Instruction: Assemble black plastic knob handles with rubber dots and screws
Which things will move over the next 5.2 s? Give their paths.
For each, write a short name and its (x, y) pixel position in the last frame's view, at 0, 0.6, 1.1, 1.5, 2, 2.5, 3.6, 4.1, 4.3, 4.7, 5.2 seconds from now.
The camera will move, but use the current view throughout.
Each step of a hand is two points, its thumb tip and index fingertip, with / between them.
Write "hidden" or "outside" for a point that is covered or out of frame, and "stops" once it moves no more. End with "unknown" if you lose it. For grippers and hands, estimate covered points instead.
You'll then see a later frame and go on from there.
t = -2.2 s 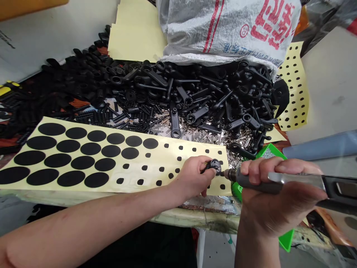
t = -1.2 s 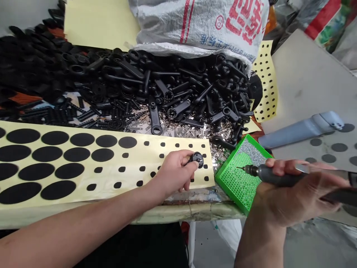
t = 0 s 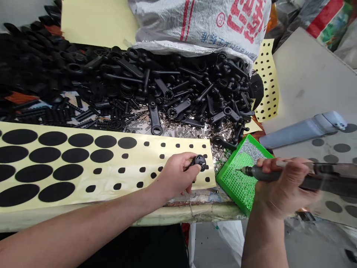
gray electric screwdriver: (307, 176) (275, 169) (270, 168) (270, 167) (266, 164) (293, 145) (251, 158) stops
black plastic knob handle: (199, 162) (200, 166) (200, 167) (198, 168) (198, 167) (200, 155) (86, 266) outside outside outside outside
left hand: (201, 167)/(201, 156) (202, 171)/(204, 163) (201, 170)/(203, 163) (199, 171)/(203, 173) (195, 174)/(200, 174) (203, 162)/(205, 155) outside/(119, 226) outside/(45, 259) outside outside/(11, 239) outside
right hand: (299, 161)/(289, 171) (340, 168)/(276, 160) (297, 170)/(262, 157) (268, 154)/(257, 155) (276, 154)/(257, 154) (284, 144)/(259, 142) (100, 267)/(70, 265) outside/(42, 262) outside outside outside

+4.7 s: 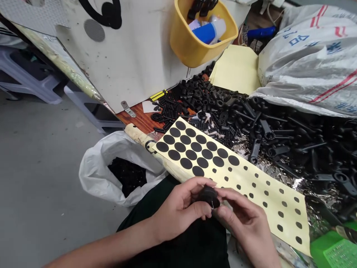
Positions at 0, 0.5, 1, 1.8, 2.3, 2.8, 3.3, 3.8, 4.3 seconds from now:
black plastic knob handle: (208, 197) (215, 195) (205, 185) (214, 168) (218, 159) (247, 188) stops
round black rubber sticker: (218, 162) (218, 162) (218, 162) (220, 160) (227, 164) (277, 193) (256, 189) (252, 188) (251, 189)
left hand: (214, 208)/(218, 189) (220, 206)/(224, 187) (195, 184)/(210, 173) (204, 168)/(215, 169) (214, 169)/(223, 163) (257, 198)/(251, 183) (249, 196)/(251, 186) (249, 197)/(251, 188) (249, 197)/(249, 185)
right hand: (218, 206)/(217, 194) (223, 199)/(222, 189) (225, 163)/(226, 165) (221, 164)/(221, 166) (232, 168)/(233, 169) (289, 200)/(301, 192) (266, 195)/(276, 187) (263, 193)/(272, 185) (261, 193)/(271, 186)

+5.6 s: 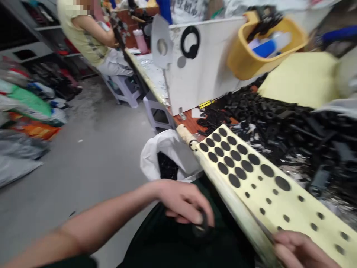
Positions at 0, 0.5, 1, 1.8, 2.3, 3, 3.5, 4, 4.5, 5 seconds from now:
small black spring: hidden hidden hidden hidden hidden hidden hidden hidden (311, 186) (330, 225)
short black plastic sleeve: hidden hidden hidden hidden hidden hidden hidden hidden (278, 160) (307, 216)

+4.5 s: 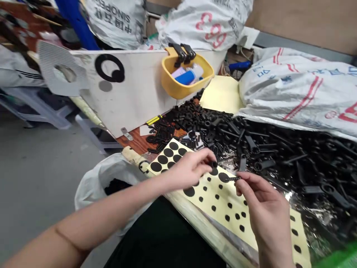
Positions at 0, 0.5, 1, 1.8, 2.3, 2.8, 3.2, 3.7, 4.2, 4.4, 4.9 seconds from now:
small black spring: (233, 179) (248, 203) (260, 204) (238, 205) (237, 207) (236, 209) (236, 209) (239, 205) (239, 193) (239, 198) (239, 201)
short black plastic sleeve: (213, 164) (236, 202) (235, 202) (232, 204) (232, 206) (230, 206) (230, 207) (231, 203) (231, 193) (232, 197) (231, 201)
left hand: (209, 165)/(214, 160) (239, 207)/(243, 200) (237, 208)/(241, 201) (235, 209)/(241, 205) (233, 209)/(239, 208) (231, 210)/(238, 209) (231, 211)/(237, 209) (232, 207)/(237, 204) (231, 196)/(237, 192) (232, 202)/(238, 195) (234, 207)/(237, 197)
right hand: (237, 178)/(238, 173) (254, 210)/(254, 203) (267, 210)/(266, 206) (240, 208)/(241, 209) (243, 210)/(239, 211) (244, 212)/(238, 212) (244, 213)/(236, 212) (240, 208)/(237, 205) (264, 194)/(262, 188) (245, 200)/(241, 190) (245, 204)/(244, 195)

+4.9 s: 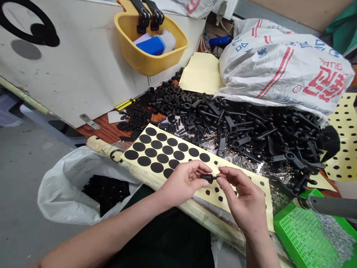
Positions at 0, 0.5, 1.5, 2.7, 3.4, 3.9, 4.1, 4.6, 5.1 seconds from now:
small black spring: (215, 177) hidden hidden hidden hidden (206, 182) hidden hidden hidden
short black plastic sleeve: (207, 178) (207, 183) (208, 190) (201, 188) (200, 188) (197, 181) stops
left hand: (209, 183)/(213, 174) (209, 186)/(215, 182) (206, 193)/(215, 188) (202, 191)/(206, 188) (200, 190)/(205, 186) (201, 188)/(203, 179) stops
right hand: (219, 179)/(219, 171) (217, 184)/(214, 184) (218, 193)/(217, 192) (209, 190)/(206, 193) (206, 187)/(207, 191) (211, 184)/(210, 181) (208, 185)/(208, 186) (207, 186)/(206, 187) (207, 187)/(202, 186)

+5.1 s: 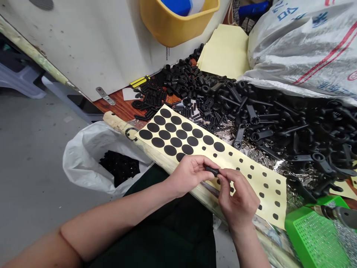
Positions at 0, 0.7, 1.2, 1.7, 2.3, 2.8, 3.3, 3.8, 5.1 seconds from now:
short black plastic sleeve: (213, 171) (214, 169) (214, 169) (213, 168) (214, 171) (214, 170) (214, 166) (208, 150) (188, 145)
left hand: (217, 178)/(219, 169) (217, 175)/(219, 166) (217, 176)/(220, 166) (217, 176)/(219, 163) (218, 178)/(218, 169) (218, 177)/(217, 168) (218, 172)/(219, 163) (205, 149)/(216, 150) (198, 146)/(202, 147)
right hand: (222, 176)/(218, 175) (220, 173)/(221, 169) (220, 172)/(222, 169) (224, 173)/(224, 169) (225, 174)/(222, 174) (224, 175)/(218, 176) (232, 170)/(232, 163) (235, 175)/(232, 170) (258, 150)/(262, 156)

